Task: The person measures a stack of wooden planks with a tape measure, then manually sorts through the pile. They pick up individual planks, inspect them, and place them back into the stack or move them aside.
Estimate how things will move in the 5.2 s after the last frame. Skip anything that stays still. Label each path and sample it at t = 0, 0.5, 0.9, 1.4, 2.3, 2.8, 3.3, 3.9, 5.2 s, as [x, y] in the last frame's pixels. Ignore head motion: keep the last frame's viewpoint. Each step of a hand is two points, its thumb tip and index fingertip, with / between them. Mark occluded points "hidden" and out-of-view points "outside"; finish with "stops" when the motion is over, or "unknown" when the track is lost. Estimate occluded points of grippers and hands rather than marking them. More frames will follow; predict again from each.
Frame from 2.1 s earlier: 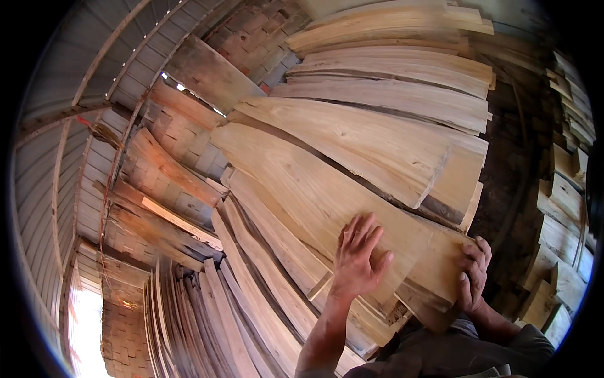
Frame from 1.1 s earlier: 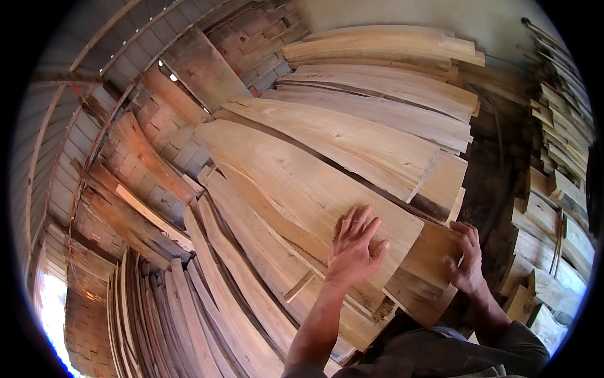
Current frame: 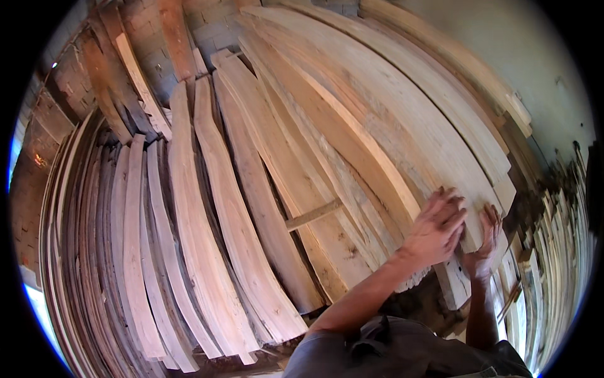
wide pale tapered wooden slab: [406, 118] [345, 118] [345, 118] [345, 118] [345, 118] [345, 118] [345, 118] [345, 118] hidden
live-edge plank with notched end: [196, 232] [196, 232] [196, 232] [196, 232] [193, 235] [196, 238] [226, 240] [243, 226] [243, 226]
tan plank with knot and cracked end: hidden hidden hidden hidden hidden hidden [198, 253] [208, 240] [198, 250]
left hand: [456, 225]/[465, 208] [320, 306]/[318, 302] [292, 338]/[286, 336] [294, 321]/[284, 314] [236, 332]/[231, 333] [240, 339]/[229, 344] [306, 336]/[295, 325] [261, 347]/[247, 351] [243, 353]/[238, 354]
right hand: [472, 240]/[483, 210] [474, 238]/[485, 211] [477, 242]/[486, 211] [472, 238]/[486, 211] [499, 235]/[503, 203] [490, 237]/[501, 205] [488, 226]/[499, 203] [488, 228]/[500, 207] [258, 326]/[259, 328]

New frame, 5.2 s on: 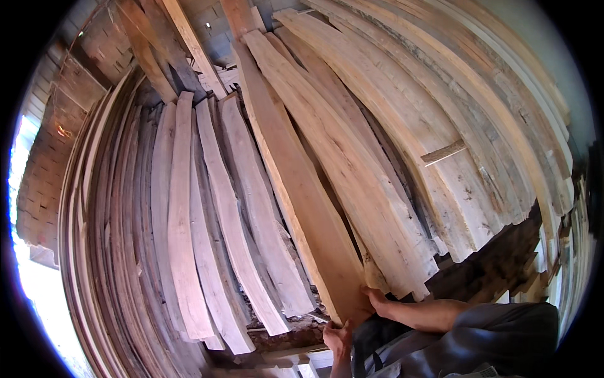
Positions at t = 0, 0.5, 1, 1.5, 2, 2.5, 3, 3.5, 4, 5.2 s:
tan plank with knot and cracked end: [302, 194] [313, 197] [299, 210] [314, 223] [329, 222] [328, 216] [293, 204] [297, 187] [307, 202] [308, 182]
left hand: [352, 320]/[341, 323] [394, 318]/[371, 309] [343, 309]/[338, 309] [365, 298]/[360, 298] [362, 292]/[358, 292] [362, 296]/[366, 294] [351, 305]/[341, 308] [349, 285]/[324, 284] [336, 282]/[317, 288] [325, 284]/[321, 291]
right hand: [365, 286]/[360, 289] [384, 287]/[376, 293] [367, 298]/[373, 296] [373, 284]/[368, 271] [327, 269]/[316, 267] [328, 269]/[319, 266] [319, 278]/[311, 272] [360, 252]/[357, 236] [389, 253]/[387, 235] [376, 303]/[376, 286]

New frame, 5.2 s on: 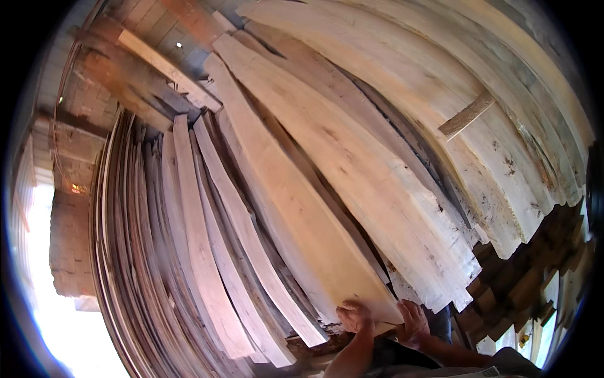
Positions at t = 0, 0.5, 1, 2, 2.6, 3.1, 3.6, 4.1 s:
tan plank with knot and cracked end: [293, 198] [293, 203] [291, 210] [290, 191] stops
left hand: [346, 303]/[344, 309] [350, 302]/[349, 305] [332, 306]/[343, 306] [314, 367]/[312, 366] [301, 360]/[300, 357] [306, 364]/[307, 361] [318, 359]/[317, 357] [320, 344]/[317, 342]
right hand: [403, 322]/[403, 304] [391, 319]/[407, 302] [378, 327]/[387, 317] [363, 347]/[367, 339] [377, 362]/[381, 351] [376, 353]/[380, 345] [381, 357]/[384, 347] [391, 315]/[401, 302]

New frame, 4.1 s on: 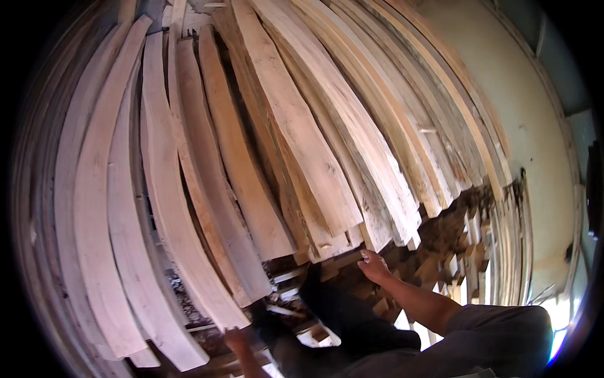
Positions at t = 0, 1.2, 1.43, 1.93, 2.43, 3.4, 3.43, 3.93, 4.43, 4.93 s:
live-edge plank with notched end: [344, 113] [344, 113] [344, 113] [321, 122] [335, 135] [312, 143] [309, 144] [291, 141] [267, 134] [366, 138]
left hand: [237, 330]/[232, 327] [235, 293]/[216, 294] [252, 283]/[228, 277] [300, 251]/[277, 238] [353, 223]/[333, 207] [349, 234]/[326, 218] [347, 235]/[322, 220] [315, 255]/[306, 257] [280, 256]/[278, 260] [388, 243]/[365, 236]
right hand: [359, 262]/[363, 251] [337, 222]/[343, 206] [381, 244]/[392, 227] [395, 243]/[403, 247] [384, 245]/[385, 251] [369, 256]/[363, 260] [367, 257]/[360, 261] [319, 298]/[314, 300] [324, 299]/[318, 291] [436, 253]/[436, 251]

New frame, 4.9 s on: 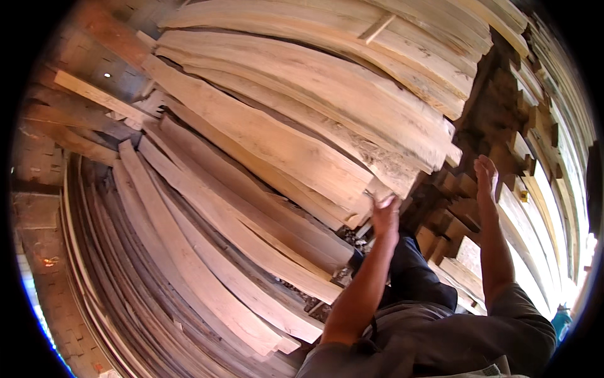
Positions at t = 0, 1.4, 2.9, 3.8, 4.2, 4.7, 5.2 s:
tan plank with knot and cracked end: [260, 137] [221, 171] [233, 165] [260, 105] [303, 63] [298, 70] [277, 80]
left hand: [396, 198]/[378, 193] [277, 259]/[280, 253] [316, 260]/[322, 244] [391, 177]/[382, 182] [364, 109]/[373, 110] [365, 137]/[349, 152] [357, 205]/[347, 206]
right hand: [476, 165]/[477, 159] [306, 258]/[307, 245] [350, 233]/[354, 234] [382, 186]/[367, 199] [425, 139]/[414, 147] [416, 155]/[419, 123] [417, 165]/[411, 136]

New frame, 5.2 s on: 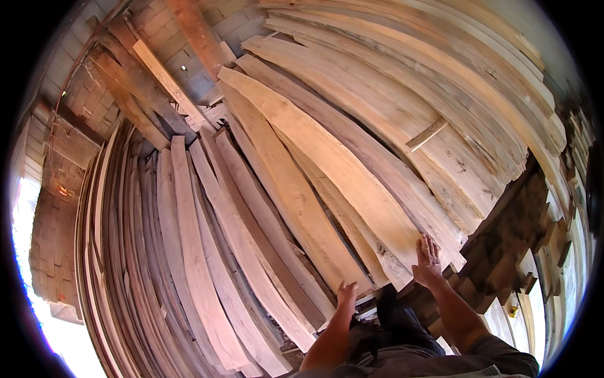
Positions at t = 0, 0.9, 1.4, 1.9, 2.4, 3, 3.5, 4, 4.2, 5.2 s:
tan plank with knot and cracked end: [326, 161] [333, 171] [332, 174] [346, 166] [353, 141] [355, 143] [370, 142] [372, 176] [364, 174] [372, 169]
left hand: [358, 283]/[350, 280] [368, 245]/[367, 243] [368, 236]/[374, 230] [389, 220]/[381, 228] [433, 202]/[410, 187] [378, 258]/[369, 256] [369, 264]/[369, 263] [393, 228]/[405, 224] [396, 239]/[410, 237] [361, 287]/[347, 289]
right hand: [417, 267]/[420, 242] [420, 262]/[423, 258] [413, 274]/[413, 270] [432, 257]/[425, 257] [466, 247]/[449, 251] [465, 234]/[457, 238] [461, 229]/[456, 233] [435, 259]/[438, 252] [439, 270]/[437, 272] [449, 297]/[447, 297]

